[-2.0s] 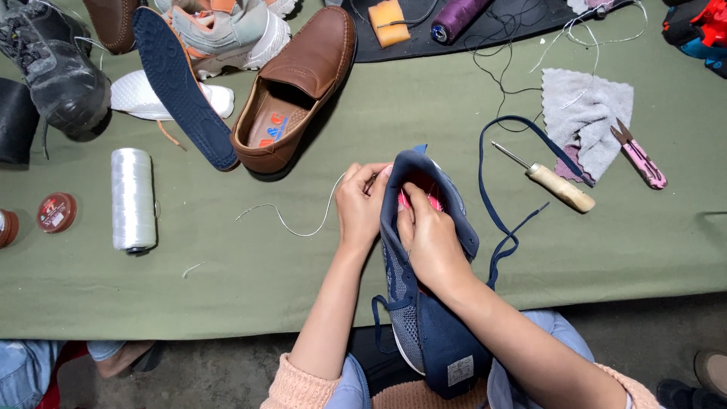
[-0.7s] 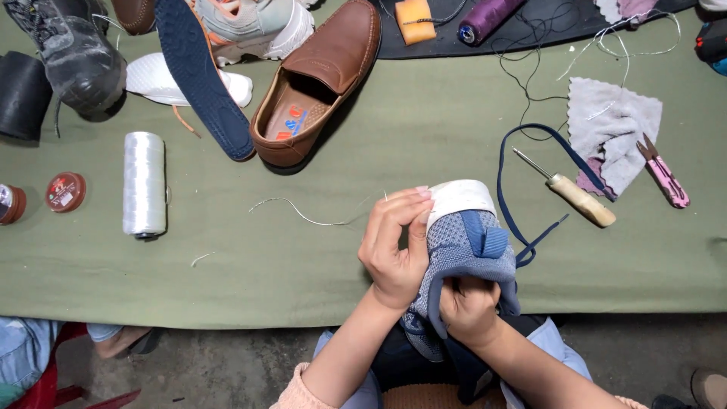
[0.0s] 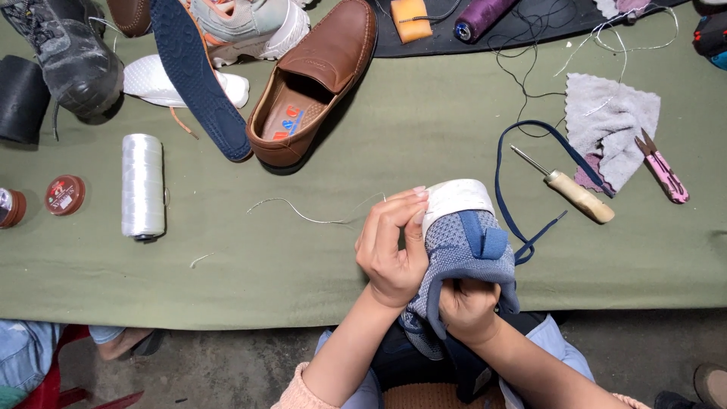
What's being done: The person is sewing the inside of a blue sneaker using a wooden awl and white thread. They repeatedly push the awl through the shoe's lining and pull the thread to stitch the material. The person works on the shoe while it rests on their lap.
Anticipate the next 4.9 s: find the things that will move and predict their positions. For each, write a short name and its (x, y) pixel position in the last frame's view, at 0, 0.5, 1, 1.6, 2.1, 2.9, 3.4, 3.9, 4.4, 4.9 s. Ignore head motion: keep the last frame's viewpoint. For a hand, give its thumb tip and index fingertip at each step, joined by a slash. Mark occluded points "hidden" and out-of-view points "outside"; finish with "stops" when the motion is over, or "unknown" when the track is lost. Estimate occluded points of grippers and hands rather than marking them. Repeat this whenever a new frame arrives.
blue sneaker: (457, 267) (456, 266) (454, 264) (452, 261) (445, 255) (446, 262) (448, 264) (448, 261) (442, 251) (437, 265)
strand of white thread: (318, 222) (317, 221) (319, 220) (319, 220) (317, 217) (314, 209) (315, 209) (313, 207) (313, 213) (285, 241)
left hand: (415, 211)/(423, 205) (412, 208)/(422, 205) (408, 204)/(418, 203) (399, 196)/(411, 193) (391, 191)/(403, 191) (383, 182)/(397, 189) (406, 188)/(406, 190) (393, 182)/(402, 188) (390, 184)/(402, 192) (166, 305)/(153, 281)
right hand: (450, 268)/(452, 282) (450, 265)/(451, 279) (447, 261)/(448, 274) (443, 257)/(447, 271) (438, 256)/(445, 277) (465, 269)/(456, 259) (464, 274)/(462, 273) (453, 274)/(452, 268) (421, 246)/(424, 262) (418, 211)/(417, 193)

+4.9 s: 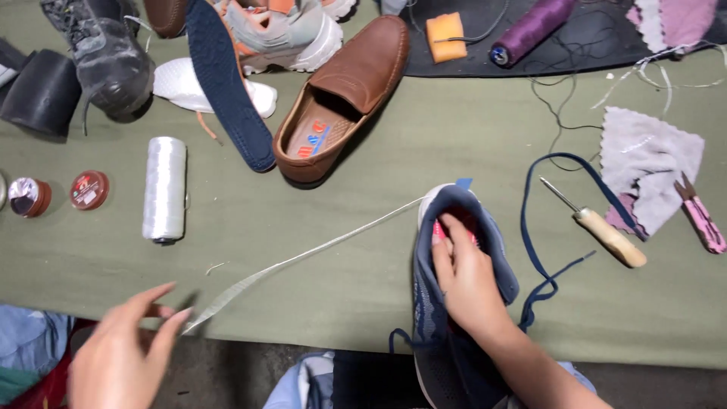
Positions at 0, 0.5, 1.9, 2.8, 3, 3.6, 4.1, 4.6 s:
blue sneaker: (454, 295) (463, 288) (403, 292) (407, 293) (406, 291) (402, 289) (404, 279) (413, 296)
strand of white thread: (301, 256) (297, 275) stops
left hand: (181, 315)/(170, 289) (436, 233)/(429, 208) (397, 226)/(394, 214) (401, 226)/(396, 210) (417, 228)/(395, 208) (403, 206)/(393, 214) (396, 195)/(389, 195) (406, 217)/(402, 209)
right hand: (439, 239)/(439, 219) (435, 275)/(425, 246) (451, 263)/(437, 242) (453, 244)/(443, 223) (453, 253)/(445, 236) (444, 230)/(457, 234) (458, 217)/(447, 208) (452, 249)/(451, 236)

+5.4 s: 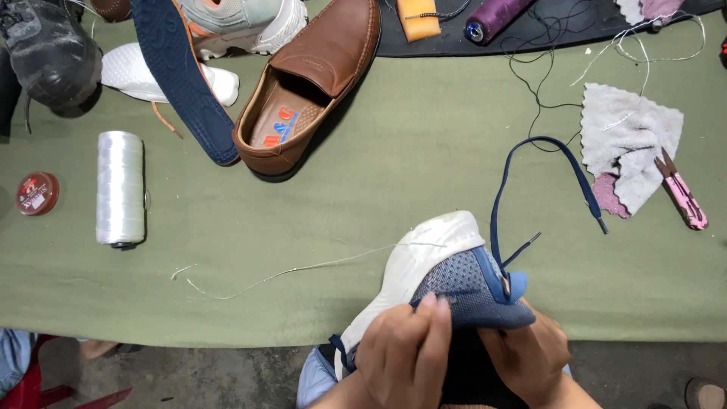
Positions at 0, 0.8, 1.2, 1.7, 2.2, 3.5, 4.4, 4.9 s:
blue sneaker: (437, 290) (421, 279) (382, 279) (381, 284) (390, 287) (396, 288) (385, 269) (394, 280)
wooden-handled awl: hidden hidden hidden hidden hidden (451, 238) (433, 227) (435, 222)
left hand: (440, 311)/(443, 304) (405, 245)/(403, 208) (400, 200)/(407, 185) (375, 197)/(398, 196) (378, 196)/(391, 202) (405, 188)/(394, 205) (426, 170)/(381, 187) (399, 190)/(388, 193)
right hand: (485, 319)/(499, 298) (454, 270)/(452, 246) (429, 242)/(437, 223) (450, 237)/(439, 215) (450, 236)/(435, 205) (460, 264)/(441, 211) (431, 236)/(440, 210) (439, 236)/(443, 203)

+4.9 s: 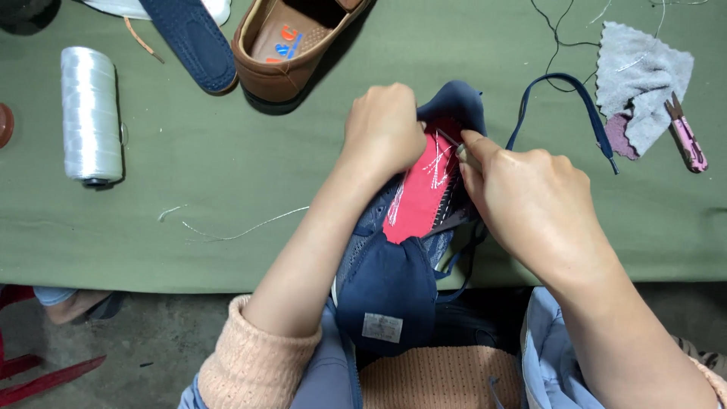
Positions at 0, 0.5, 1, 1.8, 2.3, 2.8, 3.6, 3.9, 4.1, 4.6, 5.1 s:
blue sneaker: (407, 222) (426, 223) (420, 222) (419, 225) (417, 227) (420, 225) (411, 217) (414, 206) (410, 204) (415, 204) (416, 202)
wooden-handled awl: (461, 152) (469, 153) (466, 153) (461, 153) hidden hidden hidden (469, 110) (470, 109) (466, 110) (464, 115)
left hand: (416, 125)/(403, 130) (414, 126)/(408, 138) (412, 125)/(417, 131) (409, 126)/(413, 132) (411, 125)/(419, 122) (413, 128)/(425, 126) (415, 109)/(399, 122) (403, 100)/(398, 101) (412, 98)/(397, 97) (405, 97)/(397, 96) (402, 99)/(398, 97)
right hand: (468, 165)/(469, 134) (479, 159)/(470, 127) (506, 185)/(476, 132) (468, 163)/(470, 137) (480, 183)/(463, 140) (466, 169)/(470, 146) (480, 128)/(478, 142) (473, 110)/(459, 102) (480, 110)/(470, 127) (472, 109)/(465, 104) (470, 114)/(466, 115)

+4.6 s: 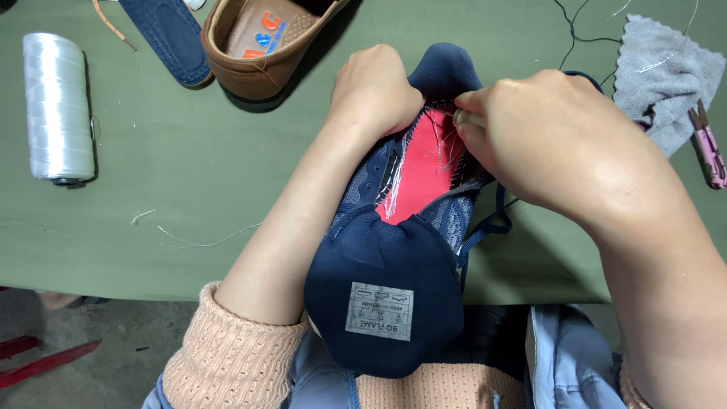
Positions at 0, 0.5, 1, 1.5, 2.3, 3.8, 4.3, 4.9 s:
blue sneaker: (407, 214) (407, 212) (400, 224) (398, 225) (396, 229) (392, 236) (383, 225) (383, 216)
wooden-handled awl: (463, 118) (461, 123) (455, 146) (457, 148) (449, 159) hidden (437, 161) (439, 153)
left hand: (399, 98)/(391, 95) (394, 100)/(392, 97) (395, 107)/(399, 110) (395, 109)/(403, 113) (388, 121)/(393, 122) (396, 136)/(385, 126) (390, 134)/(385, 124) (388, 131)/(388, 118)
right hand: (469, 119)/(462, 110) (467, 124)/(464, 123) (463, 159)/(464, 136) (462, 156)/(463, 123) (453, 173)/(461, 140) (462, 180)/(440, 146) (443, 174)/(427, 144) (435, 145)/(434, 136)

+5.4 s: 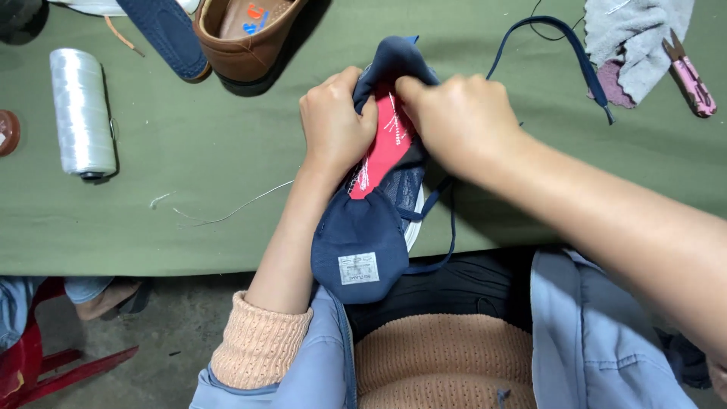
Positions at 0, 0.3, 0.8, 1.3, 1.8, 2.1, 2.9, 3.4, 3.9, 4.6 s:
blue sneaker: (375, 180) (374, 181) (375, 180) (372, 177) (411, 169) (401, 172) (378, 193) (380, 192) (409, 164) (415, 144)
wooden-handled awl: (414, 104) (414, 101) (409, 98) (418, 107) (429, 116) (435, 123) hidden hidden (432, 122) (475, 144)
left hand: (369, 99)/(361, 95) (368, 102)/(360, 100) (365, 99)/(360, 94) (365, 99)/(360, 91) (394, 113)/(392, 83) (389, 106)/(386, 79) (369, 104)/(374, 98) (372, 107)/(372, 97) (427, 122)/(384, 75) (380, 55)/(390, 47)
right hand: (413, 104)/(413, 94) (420, 112)/(400, 86) (419, 102)/(394, 80) (419, 98)/(400, 84) (444, 138)/(441, 137) (437, 138)/(441, 121) (431, 111)/(421, 100) (416, 107)/(424, 103) (428, 134)/(440, 108) (465, 156)/(486, 123)

